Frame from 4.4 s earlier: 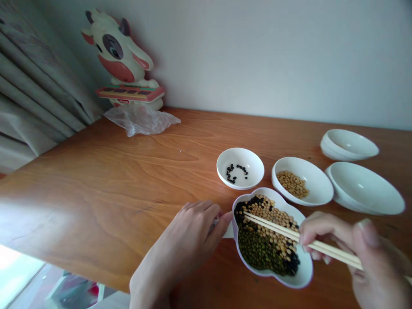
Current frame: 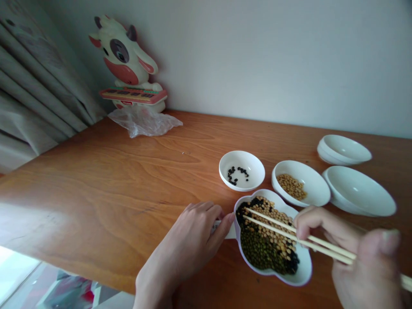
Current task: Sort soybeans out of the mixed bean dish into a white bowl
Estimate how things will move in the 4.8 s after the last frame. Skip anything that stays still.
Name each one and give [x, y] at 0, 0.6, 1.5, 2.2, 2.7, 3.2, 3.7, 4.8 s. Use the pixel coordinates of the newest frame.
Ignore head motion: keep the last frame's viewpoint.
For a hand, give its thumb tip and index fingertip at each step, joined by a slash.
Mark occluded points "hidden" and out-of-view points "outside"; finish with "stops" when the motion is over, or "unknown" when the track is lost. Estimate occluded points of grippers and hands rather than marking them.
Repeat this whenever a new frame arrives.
pair of wooden chopsticks: [332, 250] [325, 251] hidden [337, 233] [388, 260] [391, 271] [408, 279] outside
right hand: [401, 226]/[296, 220] [354, 236]/[297, 247] unknown

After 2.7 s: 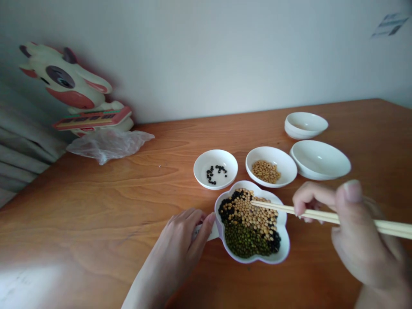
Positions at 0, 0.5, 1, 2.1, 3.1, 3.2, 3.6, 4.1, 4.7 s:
pair of wooden chopsticks: [335, 218] [335, 228] [346, 231] [370, 234] [359, 226] [358, 227] [346, 228] stops
right hand: [348, 191]/[301, 221] [312, 195]/[293, 225] [316, 195]/[296, 227] [331, 196]/[308, 221] [325, 190]/[301, 221] [331, 190]/[306, 221] [330, 199]/[304, 226] [313, 195]/[298, 225] [316, 196]/[299, 225]

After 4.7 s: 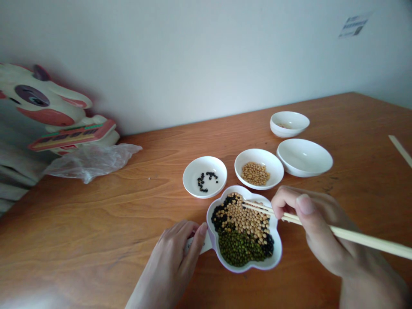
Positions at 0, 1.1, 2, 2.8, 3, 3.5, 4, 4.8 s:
pair of wooden chopsticks: [327, 228] [328, 217] [332, 225] [333, 228] [334, 226] [320, 232] [332, 225] [319, 213]
black bean: hidden hidden hidden hidden [247, 207] [218, 183] hidden hidden
right hand: [297, 200]/[288, 227] [382, 190]/[293, 219] [300, 196]/[285, 223] [291, 196]/[285, 223] [296, 196]/[287, 223] [325, 198]/[267, 221] [327, 191]/[287, 226] [295, 180]/[277, 220]

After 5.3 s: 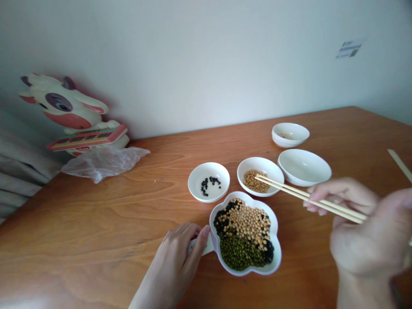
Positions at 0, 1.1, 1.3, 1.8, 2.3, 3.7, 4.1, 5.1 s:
pair of wooden chopsticks: [335, 209] [314, 228] [313, 227] [316, 229] [318, 231] stops
right hand: [399, 194]/[308, 206] [299, 203]/[281, 233] [295, 200]/[279, 232] [318, 203]/[287, 234] [309, 203]/[288, 235] [297, 202]/[282, 233] stops

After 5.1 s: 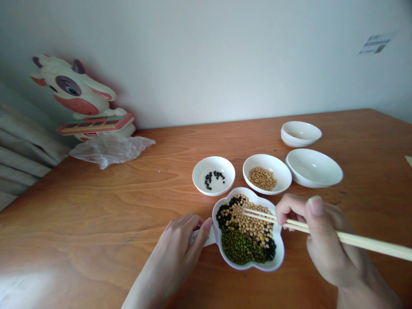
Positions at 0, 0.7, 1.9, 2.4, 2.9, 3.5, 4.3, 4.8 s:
pair of wooden chopsticks: [328, 233] [339, 205] [315, 233] [305, 221] [282, 205] [276, 204] [271, 205] [292, 210]
left hand: [211, 220]/[206, 243] [209, 222]/[205, 243] [209, 247]/[208, 230] [206, 246]/[209, 235] [207, 244]/[203, 233] [208, 247]/[201, 235] [207, 247]/[199, 237] [202, 241]/[200, 233]
right hand: [308, 202]/[285, 231] outside/[321, 200] [324, 208]/[298, 224] [306, 199]/[296, 220] [271, 194]/[263, 184] [264, 196]/[256, 185] [260, 198]/[252, 186] [274, 204]/[267, 190]

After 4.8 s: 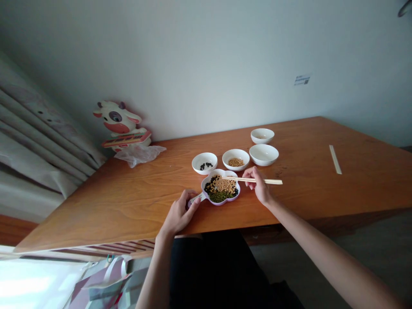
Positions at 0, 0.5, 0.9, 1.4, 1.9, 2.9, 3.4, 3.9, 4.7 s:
pair of wooden chopsticks: [252, 179] [261, 193] [257, 194] [247, 156] [249, 169] [249, 172] [249, 172] [247, 173] [245, 176]
flower-shaped dish of mixed beans: [220, 187] [220, 189] [221, 190] [221, 191] [222, 193] [223, 190] [222, 188] [220, 189] [221, 195]
left hand: [198, 198]/[197, 198] [195, 197]/[193, 211] [198, 201]/[194, 214] [195, 199]/[194, 214] [195, 201]/[195, 216] [200, 200]/[198, 215] [202, 198]/[205, 205] [202, 200]/[205, 188] [200, 202]/[206, 188]
right hand: [241, 176]/[239, 170] [262, 183]/[251, 194] [257, 183]/[249, 194] [242, 144]/[241, 165] [248, 156]/[242, 178] [248, 160]/[240, 179] [243, 163]/[239, 178] [244, 162]/[240, 177] [244, 163]/[240, 184]

